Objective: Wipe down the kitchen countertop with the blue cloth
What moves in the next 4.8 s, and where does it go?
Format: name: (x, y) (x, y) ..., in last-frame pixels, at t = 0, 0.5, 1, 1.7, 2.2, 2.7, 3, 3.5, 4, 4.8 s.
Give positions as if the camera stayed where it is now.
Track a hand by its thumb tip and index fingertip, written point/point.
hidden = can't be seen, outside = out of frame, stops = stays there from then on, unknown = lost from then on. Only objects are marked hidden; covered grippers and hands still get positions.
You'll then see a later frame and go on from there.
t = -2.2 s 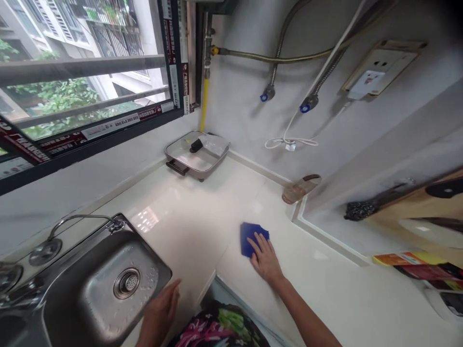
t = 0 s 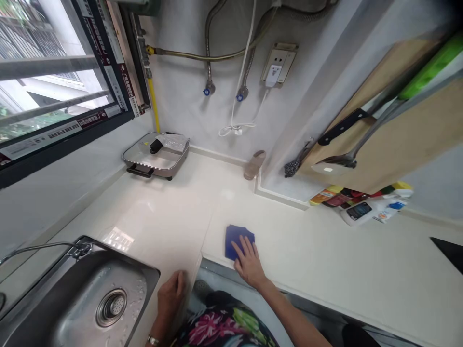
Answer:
blue cloth: (239, 242) (312, 268) (319, 239) (251, 201) (229, 222) (307, 249) (314, 250) (238, 210) (247, 252) (320, 280)
right hand: (239, 258)/(232, 241) (305, 281)/(306, 264) (307, 239)/(314, 233) (244, 211)/(246, 199) (228, 238)/(223, 222) (301, 263)/(301, 247) (302, 254)/(308, 243) (231, 222)/(233, 209) (246, 272)/(241, 252) (313, 298)/(313, 277)

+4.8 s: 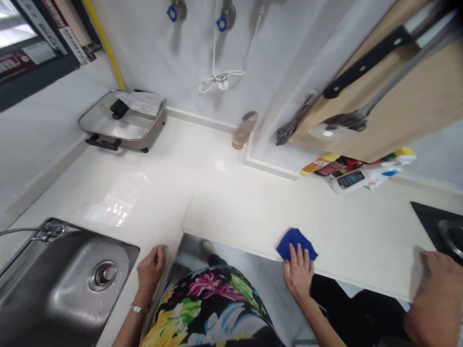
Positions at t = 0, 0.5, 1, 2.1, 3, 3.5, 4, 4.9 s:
blue cloth: (296, 247) (207, 217) (184, 196) (213, 140) (158, 199) (160, 251) (144, 243) (67, 220)
left hand: (161, 250)/(164, 248) (162, 253)/(166, 253) (160, 255)/(166, 255) (158, 256)/(163, 257) (162, 260)/(167, 259) (157, 287)/(165, 287) unknown
right hand: (287, 262)/(290, 245) (204, 235)/(201, 219) (184, 209)/(179, 198) (206, 146)/(210, 140) (155, 215)/(152, 201) (167, 263)/(156, 258) (150, 253)/(143, 250) (66, 232)/(52, 224)

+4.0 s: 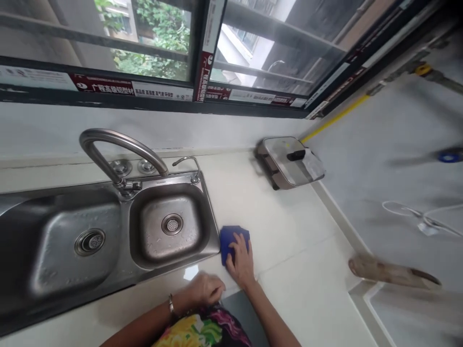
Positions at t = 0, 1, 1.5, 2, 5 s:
blue cloth: (234, 244) (209, 175) (209, 183) (220, 222) (216, 190)
right hand: (232, 256)/(228, 247) (203, 180)/(202, 169) (203, 193)/(199, 183) (213, 235)/(209, 223) (215, 201)/(209, 190)

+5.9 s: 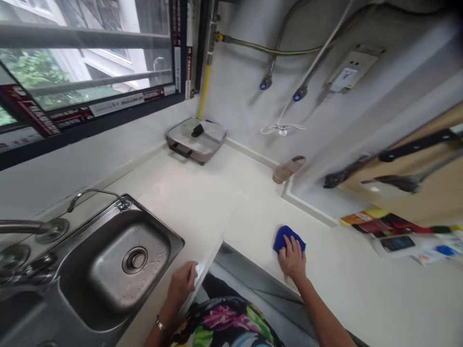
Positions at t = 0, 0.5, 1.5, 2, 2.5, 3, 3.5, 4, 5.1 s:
blue cloth: (289, 241) (277, 247) (325, 290) (402, 314) (373, 249) (359, 231) (342, 237) (317, 246) (313, 219)
left hand: (194, 268)/(199, 269) (197, 266)/(200, 265) (250, 228)/(247, 228) (249, 225)/(246, 225) (241, 223)/(237, 224) (239, 223)/(236, 225) (242, 225)/(238, 224) (243, 226)/(243, 228) (239, 227)/(239, 229)
right hand: (284, 250)/(286, 237) (268, 253)/(274, 242) (316, 302)/(318, 282) (387, 314)/(397, 307) (359, 249)/(368, 244) (350, 232)/(354, 225) (334, 241)/(335, 230) (310, 254)/(310, 240) (301, 220)/(310, 214)

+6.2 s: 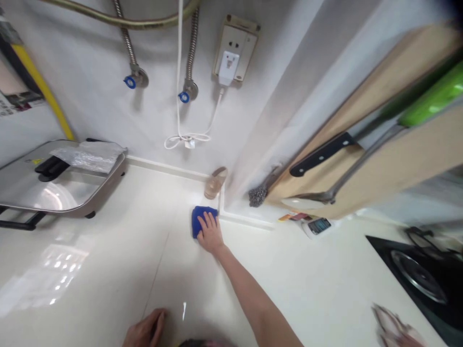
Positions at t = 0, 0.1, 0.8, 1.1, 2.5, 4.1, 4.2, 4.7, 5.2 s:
blue cloth: (204, 221) (207, 228) (318, 316) (332, 335) (265, 283) (263, 307) (263, 307) (263, 307) (265, 294)
right hand: (200, 233)/(199, 217) (205, 241)/(202, 224) (310, 327)/(311, 305) (319, 343)/(325, 324) (257, 294)/(263, 274) outside outside outside (259, 302)/(261, 283)

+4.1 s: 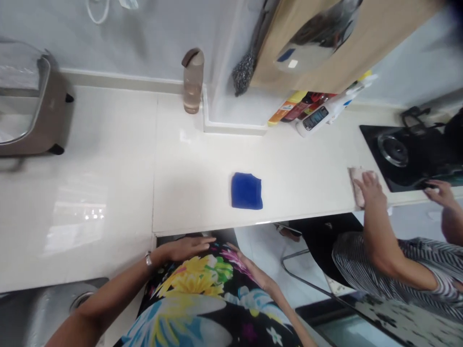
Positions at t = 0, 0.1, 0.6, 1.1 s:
left hand: (209, 249)/(218, 241) (213, 247)/(222, 244) (223, 247)/(228, 242) (161, 229)/(166, 222)
right hand: (238, 253)/(229, 246) (240, 254)/(231, 249) (260, 227)/(254, 219) (246, 191)/(247, 179)

